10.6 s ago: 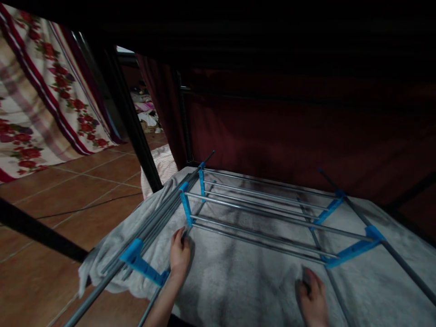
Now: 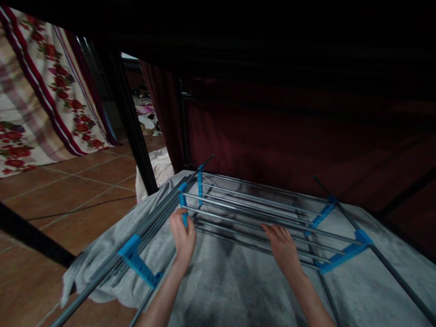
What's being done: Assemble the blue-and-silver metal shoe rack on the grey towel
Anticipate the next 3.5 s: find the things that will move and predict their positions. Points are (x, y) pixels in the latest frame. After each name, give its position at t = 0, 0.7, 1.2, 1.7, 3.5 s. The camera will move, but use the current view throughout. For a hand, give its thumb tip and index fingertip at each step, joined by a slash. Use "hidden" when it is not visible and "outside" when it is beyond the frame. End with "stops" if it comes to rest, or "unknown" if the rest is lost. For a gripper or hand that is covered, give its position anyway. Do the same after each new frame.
left hand: (190, 216)/(189, 210) (178, 194)/(188, 205) (182, 196)/(185, 200) unknown
right hand: (273, 236)/(261, 225) (250, 233)/(242, 221) (188, 210)/(186, 202) (188, 209)/(186, 205) (188, 209)/(188, 209)

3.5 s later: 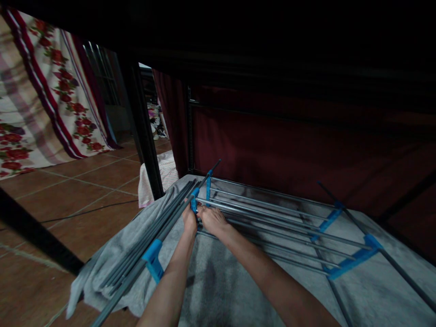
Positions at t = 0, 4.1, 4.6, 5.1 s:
silver metal rod: (258, 233) (282, 230) (281, 230) (286, 234)
right hand: (199, 214)/(198, 213) (230, 223)/(233, 221) (230, 223)/(232, 222) (249, 229)/(251, 227)

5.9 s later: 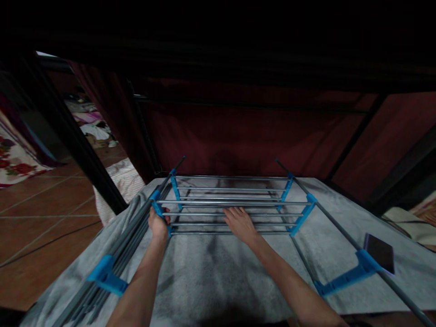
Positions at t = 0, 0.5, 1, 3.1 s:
blue-and-silver metal shoe rack: (232, 207) (233, 207) (229, 207) (234, 197)
left hand: (154, 207)/(164, 210) (169, 233)/(169, 229) (171, 230)/(170, 233) (181, 236)/(176, 228)
right hand: (225, 220)/(223, 214) (299, 240)/(306, 231) (294, 223)/(294, 220) (277, 241)/(279, 230)

